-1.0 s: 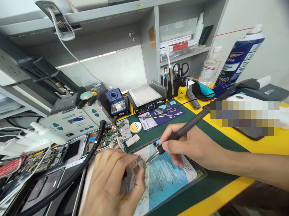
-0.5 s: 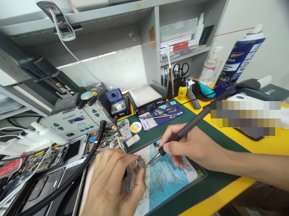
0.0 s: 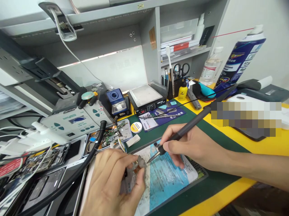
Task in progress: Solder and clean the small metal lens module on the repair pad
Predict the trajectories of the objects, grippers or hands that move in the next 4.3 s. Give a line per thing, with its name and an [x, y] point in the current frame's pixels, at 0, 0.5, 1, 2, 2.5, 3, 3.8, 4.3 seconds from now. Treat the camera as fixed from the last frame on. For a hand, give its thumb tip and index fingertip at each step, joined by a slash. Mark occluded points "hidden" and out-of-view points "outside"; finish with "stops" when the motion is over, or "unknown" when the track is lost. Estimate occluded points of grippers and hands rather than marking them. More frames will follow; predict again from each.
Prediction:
black soldering iron: [185, 130] [185, 130] [183, 128] [182, 126] [182, 125] [184, 123] [191, 111] [193, 114]
thin solder wire: hidden hidden hidden hidden hidden hidden [86, 145] [99, 163]
left hand: [138, 169]/[138, 162] [138, 170]/[138, 163] [139, 169]/[140, 164] [137, 169]/[138, 164] [138, 170]/[140, 164] [123, 165]/[125, 166] [78, 143]/[77, 146] [95, 174]/[96, 169]
right hand: [162, 147]/[166, 147] [163, 147]/[166, 147] [162, 141]/[170, 144] [163, 137]/[173, 143] [163, 137]/[173, 143] [163, 134]/[173, 140] [169, 119]/[177, 128] [171, 125]/[174, 131]

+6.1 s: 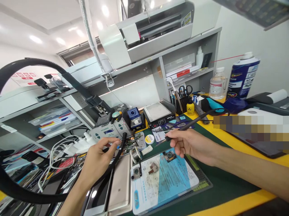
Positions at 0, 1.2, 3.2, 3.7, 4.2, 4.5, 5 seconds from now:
black soldering iron: [184, 128] [182, 144] [169, 134] stops
thin solder wire: [123, 142] [151, 150] [144, 153] stops
left hand: [118, 142]/[118, 142] [147, 155]/[151, 157] [141, 157]/[142, 158] [143, 158]/[143, 158] [142, 157]/[143, 158] stops
right hand: [166, 135]/[171, 140] [149, 148]/[148, 136] [156, 139]/[161, 144] stops

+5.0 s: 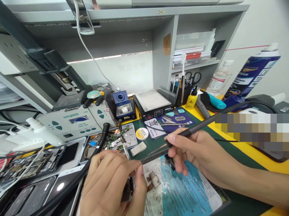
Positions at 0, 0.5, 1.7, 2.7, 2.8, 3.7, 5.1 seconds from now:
right hand: [166, 142]/[172, 149] [166, 137]/[172, 152] [165, 134]/[172, 156] stops

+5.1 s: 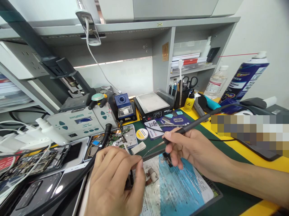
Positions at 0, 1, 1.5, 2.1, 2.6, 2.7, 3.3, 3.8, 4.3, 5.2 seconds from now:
left hand: [138, 163]/[142, 167] [138, 164]/[142, 168] [139, 163]/[143, 167] [138, 163]/[143, 167] [139, 162]/[143, 165] [139, 162]/[143, 165] [140, 162]/[143, 165] [139, 162]/[144, 164] [138, 163]/[143, 164] [136, 162]/[142, 161]
right hand: [162, 132]/[168, 153] [162, 133]/[168, 149] [162, 134]/[168, 151] [162, 132]/[167, 151] [162, 134]/[168, 150] [162, 134]/[167, 150] [162, 134]/[168, 151] [163, 134]/[168, 151] [165, 136]/[167, 140] [166, 136]/[169, 143]

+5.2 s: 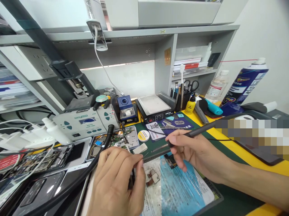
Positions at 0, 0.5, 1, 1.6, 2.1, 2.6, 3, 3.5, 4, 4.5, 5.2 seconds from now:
right hand: [168, 137]/[171, 144] [168, 134]/[173, 142] [170, 136]/[170, 140] [173, 142]/[170, 142] [172, 144]/[170, 144] stops

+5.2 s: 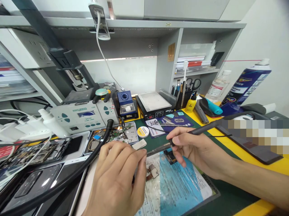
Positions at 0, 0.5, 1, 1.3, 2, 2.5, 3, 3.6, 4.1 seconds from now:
black soldering iron: [192, 133] [192, 133] [193, 133] [193, 131] [191, 128] [191, 128] [191, 128] [191, 129] [194, 127]
right hand: [173, 140]/[171, 141] [172, 140]/[170, 140] [173, 140]/[170, 140] [171, 135]/[170, 138] [169, 131]/[174, 140] [168, 130]/[174, 141] [168, 131]/[172, 139] [170, 132]/[171, 138] [171, 132]/[172, 137]

